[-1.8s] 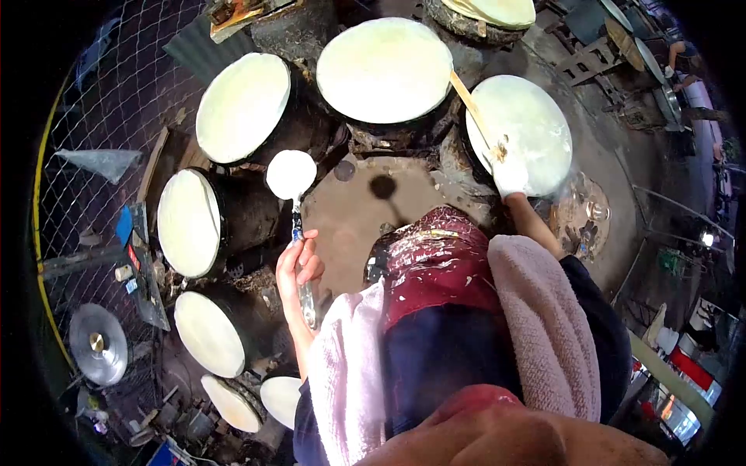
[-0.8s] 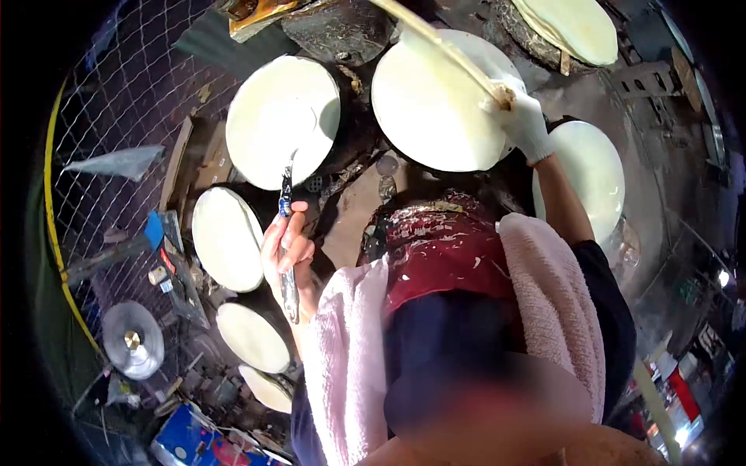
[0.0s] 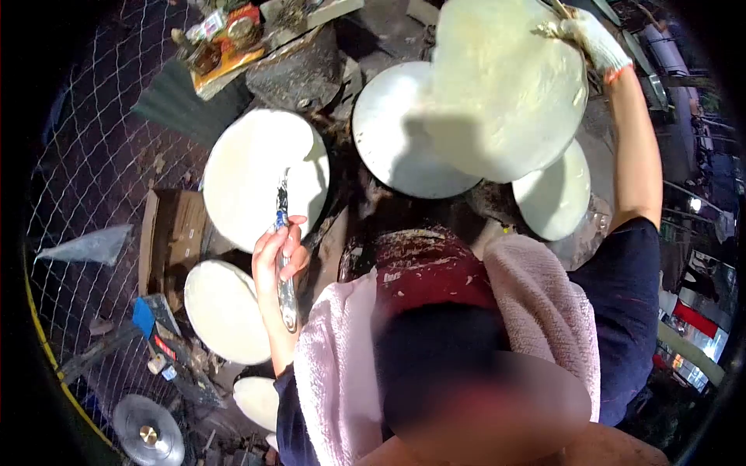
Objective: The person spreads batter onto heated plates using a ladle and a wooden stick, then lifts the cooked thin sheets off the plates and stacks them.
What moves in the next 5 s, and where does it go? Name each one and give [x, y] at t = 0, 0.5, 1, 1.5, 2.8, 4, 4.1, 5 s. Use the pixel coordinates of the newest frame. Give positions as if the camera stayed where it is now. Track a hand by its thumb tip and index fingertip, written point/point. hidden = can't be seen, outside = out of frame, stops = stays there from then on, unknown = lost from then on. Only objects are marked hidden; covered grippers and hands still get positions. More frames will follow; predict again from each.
metal ladle: [283, 192] [350, 150] [424, 119] [458, 124] [324, 142] [318, 229] [317, 222] [394, 235]
long wooden stick: [559, 9] outside [464, 4] [493, 92] [462, 137] [424, 144] [431, 105] [454, 193]
thin round cooked sheet: [505, 87] [539, 10] [525, 17] [527, 48] stops
left hand: [281, 227]/[299, 219] [341, 201]/[365, 197] [428, 161]/[436, 166] [451, 162]/[444, 144] [334, 194]/[336, 188] [343, 260]/[341, 267] [339, 249]/[335, 256] [393, 277]/[387, 274]
right hand: [550, 22]/[544, 12] [531, 7]/[528, 2] [496, 22]/[498, 16] [518, 143]/[520, 131] [477, 183]/[483, 172] [488, 162]/[476, 150] [480, 137]/[470, 127] [503, 208]/[494, 204]

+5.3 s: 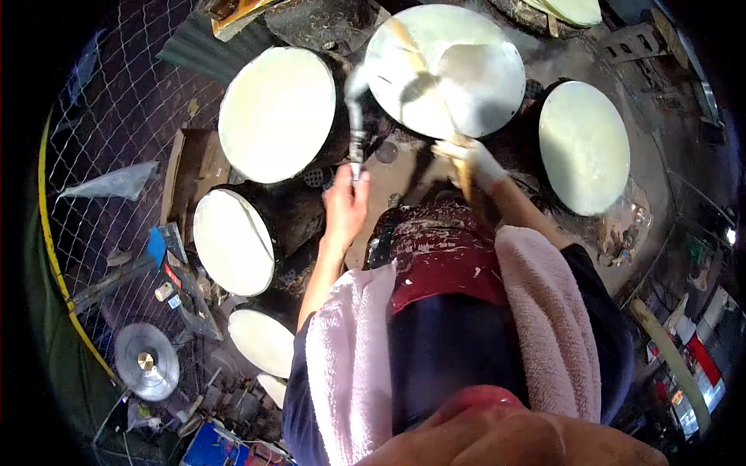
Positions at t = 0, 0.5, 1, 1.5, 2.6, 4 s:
metal ladle: [356, 126] [322, 176] [383, 126] [464, 75] [452, 78] [425, 91]
long wooden stick: [434, 99] [475, 110] [473, 130] [484, 100] [520, 91] [471, 123]
left hand: [367, 175]/[363, 172] [336, 223]/[333, 221] [400, 182]/[396, 179] [467, 124]/[458, 123] [462, 105]/[461, 113] [430, 103]/[437, 106]
right hand: [448, 151]/[443, 154] [473, 143]/[469, 152] [487, 152]/[489, 152] [515, 145]/[521, 135] [527, 134]/[524, 125] [480, 163]/[479, 154]

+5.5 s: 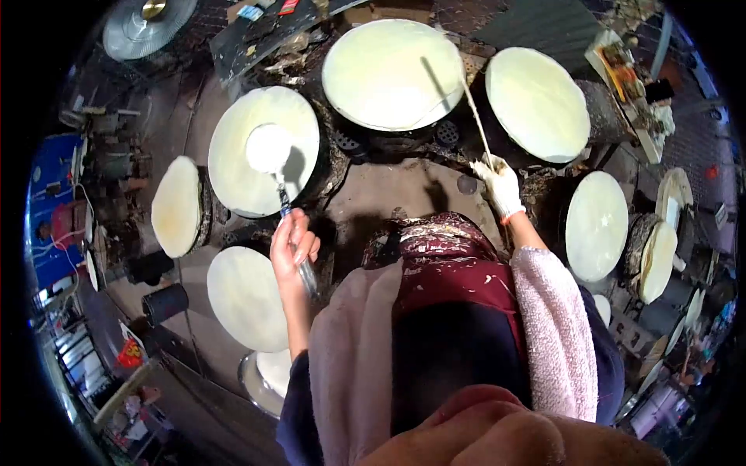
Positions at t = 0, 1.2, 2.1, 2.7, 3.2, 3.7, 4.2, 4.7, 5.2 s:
metal ladle: [281, 189] [262, 223] [253, 232] [263, 278] [285, 352] [314, 366] [340, 387] [315, 351] [329, 343]
long wooden stick: [477, 120] [445, 12] outside [258, 3] [158, 20] [169, 169] [190, 188] [265, 251] [344, 305]
thin round cooked sheet: [393, 73] [387, 70] [365, 46] [326, 51] [227, 74] [160, 121] [183, 140] [209, 150] [209, 150]
left hand: [285, 216]/[299, 213] [270, 251]/[278, 235] [264, 259]/[268, 244] [277, 294]/[280, 283] [310, 359]/[306, 348] [337, 372]/[330, 361] [361, 392]/[350, 381] [331, 360]/[332, 362] [341, 350]/[350, 352]
right hand: [477, 164]/[482, 160] [440, 39]/[445, 39] [386, 36]/[387, 16] [280, 20]/[264, 15] [171, 16]/[168, 21] [171, 135]/[163, 140] [197, 165]/[186, 166] [319, 225]/[309, 211] [397, 299]/[382, 280]

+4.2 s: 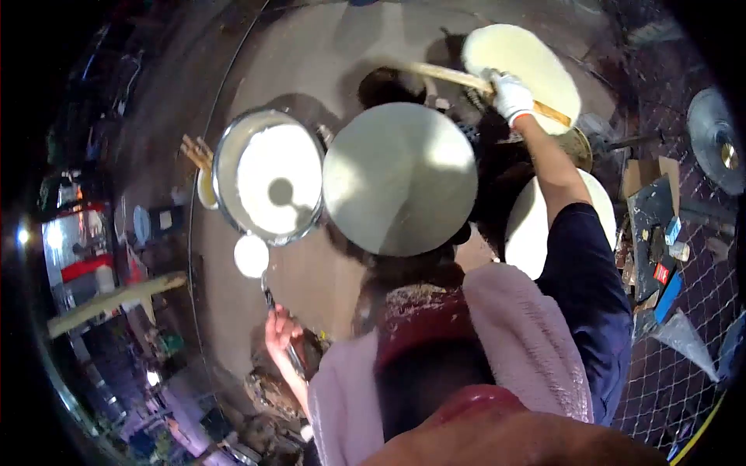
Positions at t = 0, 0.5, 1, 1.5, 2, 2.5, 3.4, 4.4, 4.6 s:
metal ladle: [268, 295] [287, 205] [296, 210] [276, 270] [190, 236] [306, 258] [542, 393] [546, 311] [539, 289]
long wooden stick: [466, 79] [391, 177] [338, 248] [309, 285] [358, 294] [452, 357] [523, 420] [554, 383] [547, 365]
thin round cooked sheet: [523, 72] [422, 30] stops
left hand: [268, 315]/[277, 307] [280, 223]/[278, 223] [290, 221]/[289, 230] [274, 269]/[277, 273] [186, 236]/[195, 241] [291, 263]/[300, 274] [539, 390]/[529, 395] [523, 315]/[526, 311] [493, 296]/[493, 294]
right hand: [492, 91]/[492, 76] [417, 254]/[431, 239] [349, 307]/[364, 293] [331, 339]/[335, 328] [357, 358]/[371, 348] [404, 375]/[420, 375] [468, 425]/[481, 424] [505, 388]/[505, 390] [509, 367]/[508, 368]

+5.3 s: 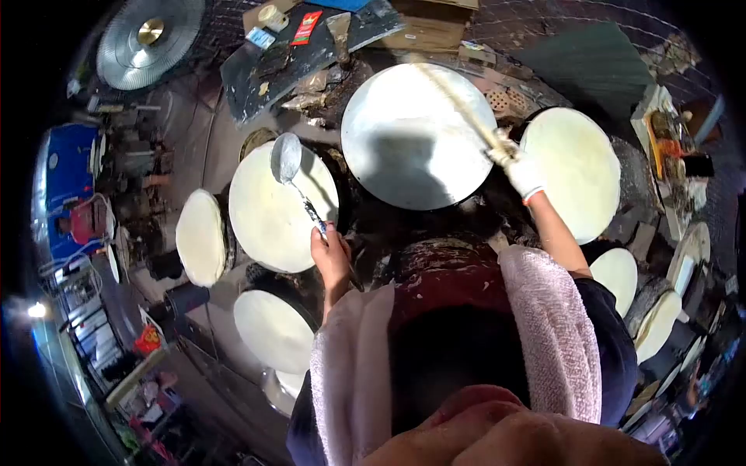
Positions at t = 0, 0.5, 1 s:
metal ladle: [304, 200] [317, 224] [321, 232]
long wooden stick: [464, 111] [427, 108] [417, 136]
left hand: [328, 223]/[334, 228] [342, 238]/[348, 243] [342, 246]/[344, 248]
right hand: [493, 149]/[488, 143] [476, 139]/[472, 135] [474, 142]/[462, 139]

